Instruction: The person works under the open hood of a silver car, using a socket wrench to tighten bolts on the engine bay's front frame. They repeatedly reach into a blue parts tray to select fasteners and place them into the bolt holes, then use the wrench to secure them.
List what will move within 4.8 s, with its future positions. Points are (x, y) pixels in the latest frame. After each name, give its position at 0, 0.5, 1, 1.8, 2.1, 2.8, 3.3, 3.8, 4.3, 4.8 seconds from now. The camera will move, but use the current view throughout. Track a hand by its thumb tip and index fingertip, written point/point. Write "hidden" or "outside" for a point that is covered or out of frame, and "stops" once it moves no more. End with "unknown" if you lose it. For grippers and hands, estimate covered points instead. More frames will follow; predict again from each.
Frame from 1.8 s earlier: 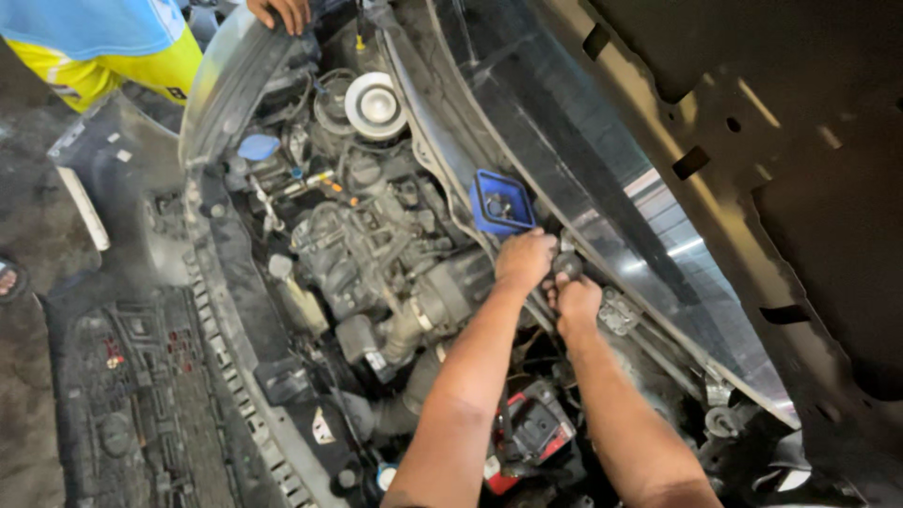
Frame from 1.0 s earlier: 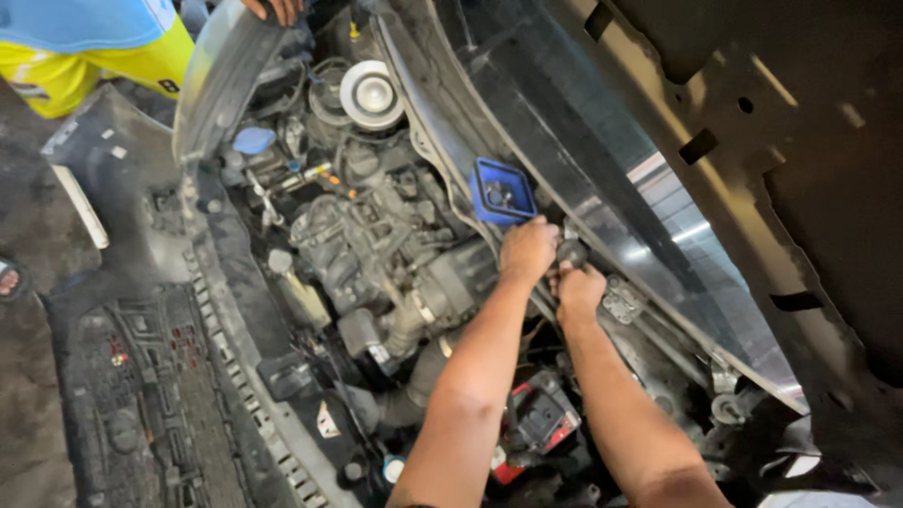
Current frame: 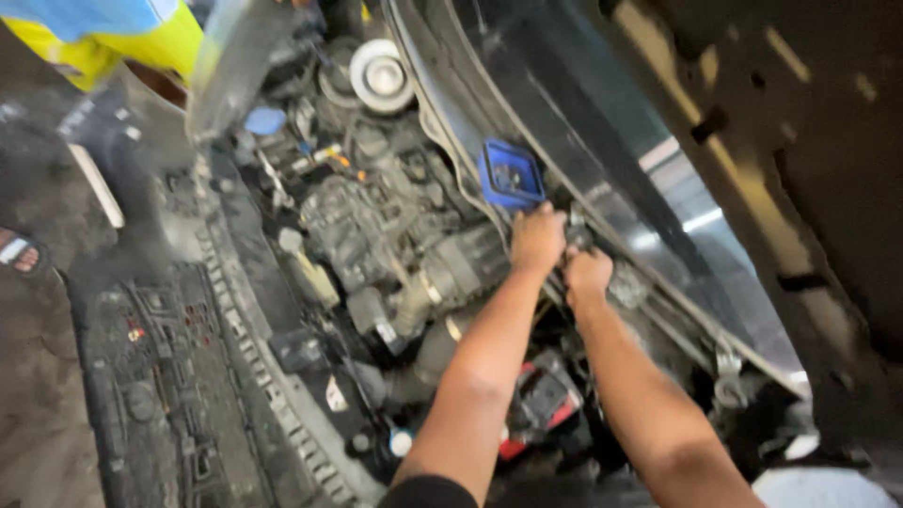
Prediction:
left hand: (558, 229)/(559, 228) (558, 225)/(558, 226) (559, 224)/(560, 221) (563, 230)/(562, 229) (562, 224)/(563, 222) (573, 224)/(573, 225) (579, 226)/(581, 224) (577, 228)/(577, 218) (547, 468)/(542, 455) outside
right hand: (570, 251)/(568, 250) (570, 248)/(568, 249) (570, 248)/(568, 247) (572, 247)/(570, 246) (572, 246)/(570, 248) (613, 367)/(617, 360) (644, 476)/(643, 468) (637, 472)/(637, 463) (637, 473)/(635, 459) (607, 480)/(609, 465)

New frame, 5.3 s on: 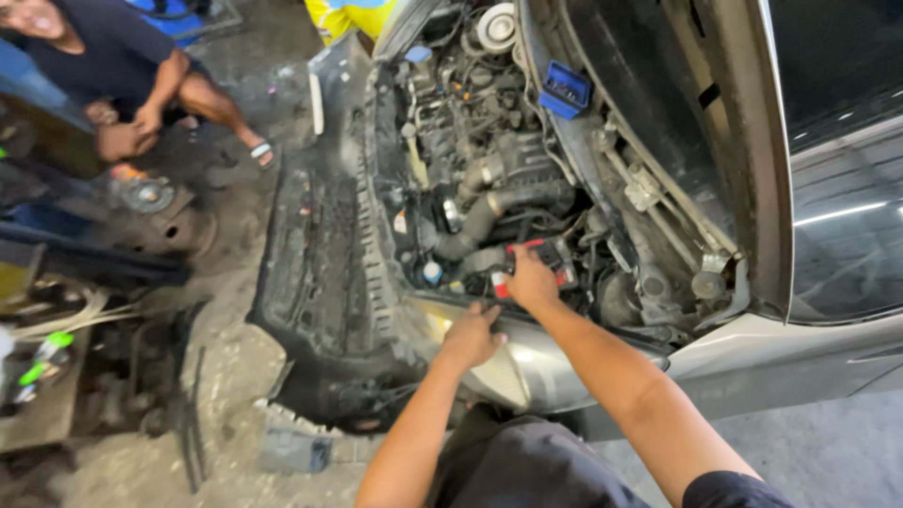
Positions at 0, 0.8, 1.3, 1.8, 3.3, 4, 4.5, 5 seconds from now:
ratchet wrench: hidden (568, 232) (568, 197) (553, 212) (570, 144) (554, 146) (556, 139) (562, 142)
socket with extension bar: hidden hidden (555, 169) (529, 205) hidden hidden hidden hidden
left hand: (503, 340)/(496, 308) (507, 246)/(512, 218) (550, 181)/(556, 156) (532, 220)/(538, 202) (553, 172)/(556, 171) (542, 161)/(547, 160) stops
right hand: (506, 277)/(517, 249) (558, 232)/(570, 209) (565, 182)/(577, 164) (537, 207)/(538, 203) (570, 127)/(581, 126) (572, 133)/(569, 116) (573, 119)/(581, 111) (579, 126)/(589, 117)

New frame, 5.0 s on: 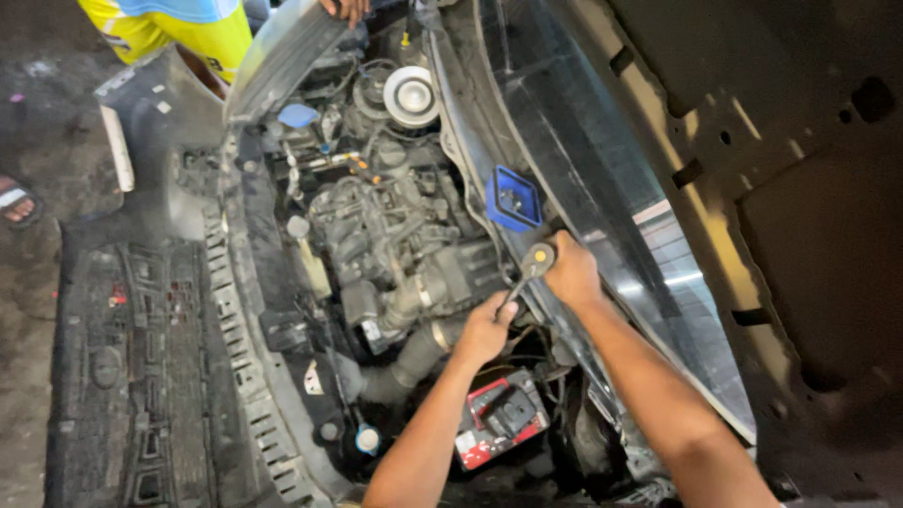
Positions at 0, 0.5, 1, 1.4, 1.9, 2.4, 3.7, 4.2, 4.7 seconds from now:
ratchet wrench: (525, 278) (522, 274) (526, 275) (531, 276) (549, 284) (536, 292) (518, 285) (514, 286) (536, 298)
left hand: (513, 307)/(513, 297) (510, 304)/(511, 294) (515, 303)/(516, 293) (522, 291)/(521, 293) (537, 263)/(566, 294) (522, 263)/(547, 294) (518, 249)/(531, 271) (517, 248)/(533, 276) (514, 249)/(522, 254)
right hand: (543, 256)/(554, 246) (533, 263)/(538, 240) (536, 271)/(533, 242) (541, 257)/(553, 245) (554, 268)/(541, 238) (544, 268)/(536, 248) (529, 264)/(525, 245) (537, 266)/(528, 239) (559, 346)/(580, 328)

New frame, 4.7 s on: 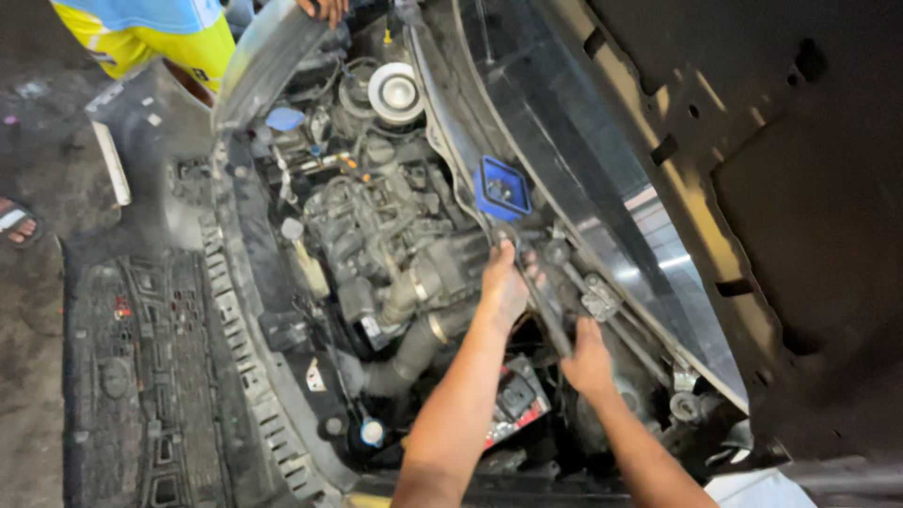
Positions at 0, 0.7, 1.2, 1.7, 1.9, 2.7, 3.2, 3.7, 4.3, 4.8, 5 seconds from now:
ratchet wrench: (531, 289) (496, 290) (552, 353) outside outside outside (643, 505) (645, 447) outside outside outside
socket with extension bar: (531, 237) (533, 240) (583, 342) outside (659, 493) (633, 436) (620, 405) (609, 398) hidden hidden hidden
left hand: (506, 242)/(514, 247) (498, 250)/(501, 249) (559, 369)/(541, 319) outside outside (630, 506)/(654, 495) (638, 447)/(635, 431) (599, 409)/(609, 381) (630, 494)/(651, 455) outside outside
right hand: (557, 334)/(575, 315) (553, 338)/(576, 319) (578, 361)/(556, 345) outside outside outside (626, 499)/(643, 489) (636, 436)/(629, 443) (674, 455)/(647, 497) outside outside

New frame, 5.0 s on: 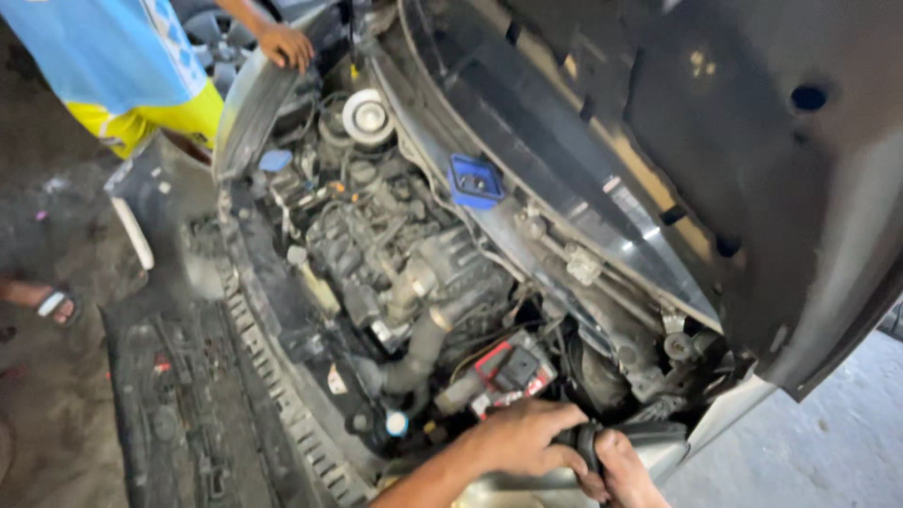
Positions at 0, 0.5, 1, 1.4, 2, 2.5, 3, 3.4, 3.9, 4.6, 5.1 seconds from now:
ratchet wrench: (595, 454) (611, 443) (709, 484) (661, 476) (649, 462) (634, 461) (644, 468) (634, 462) (628, 460) stops
socket with extension bar: hidden hidden (539, 361) (509, 226) (496, 215) hidden hidden hidden hidden hidden hidden
left hand: (583, 469)/(581, 429) (605, 476)/(599, 423) (554, 381)/(544, 357) (515, 224)/(508, 209) (506, 210)/(491, 206) (501, 227)/(499, 217) (521, 232)/(516, 208) (518, 221)/(494, 208) (513, 227)/(510, 220) (513, 231)/(517, 217) (505, 226)/(487, 223)
right hand: (610, 433)/(587, 472) (629, 444)/(589, 426) (734, 487)/(696, 486) (691, 457)/(651, 457) (673, 453)/(643, 461) (653, 448)/(629, 459) (667, 449)/(637, 458) (658, 449)/(623, 450) (648, 442)/(618, 449) (639, 436)/(617, 451) (640, 436)/(622, 452)

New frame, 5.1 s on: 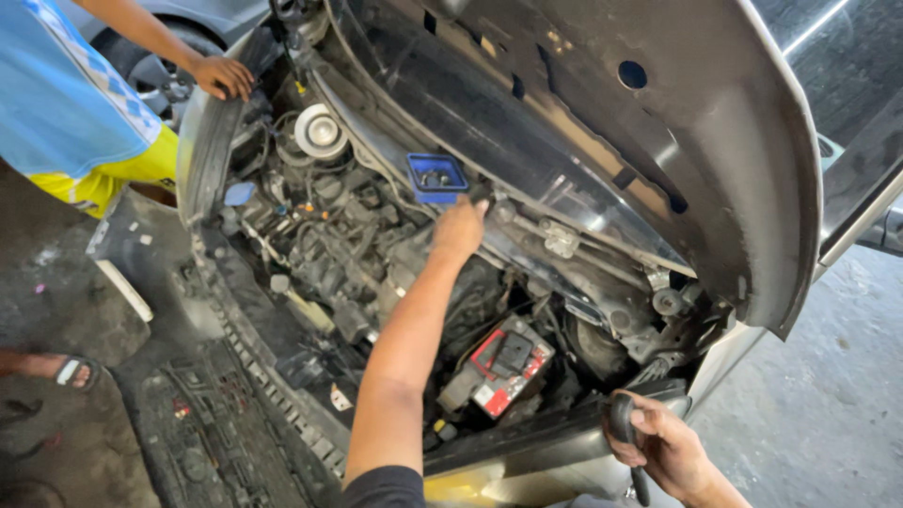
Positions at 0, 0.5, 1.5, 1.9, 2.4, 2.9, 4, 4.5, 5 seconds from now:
ratchet wrench: (628, 440) (629, 440) (662, 455) outside outside outside outside outside outside
socket with extension bar: hidden hidden (489, 269) (680, 351) hidden hidden hidden hidden (706, 365)
left hand: (482, 204)/(464, 204) (495, 210)/(498, 198) (501, 263)/(491, 257) (697, 347)/(684, 337) (752, 353)/(737, 344) (735, 356)/(740, 344) (714, 340)/(682, 330) (743, 364)/(724, 345) (717, 366)/(704, 348)
right hand: (640, 413)/(624, 429) (640, 412)/(624, 429) (679, 425)/(648, 434) outside outside outside outside outside outside

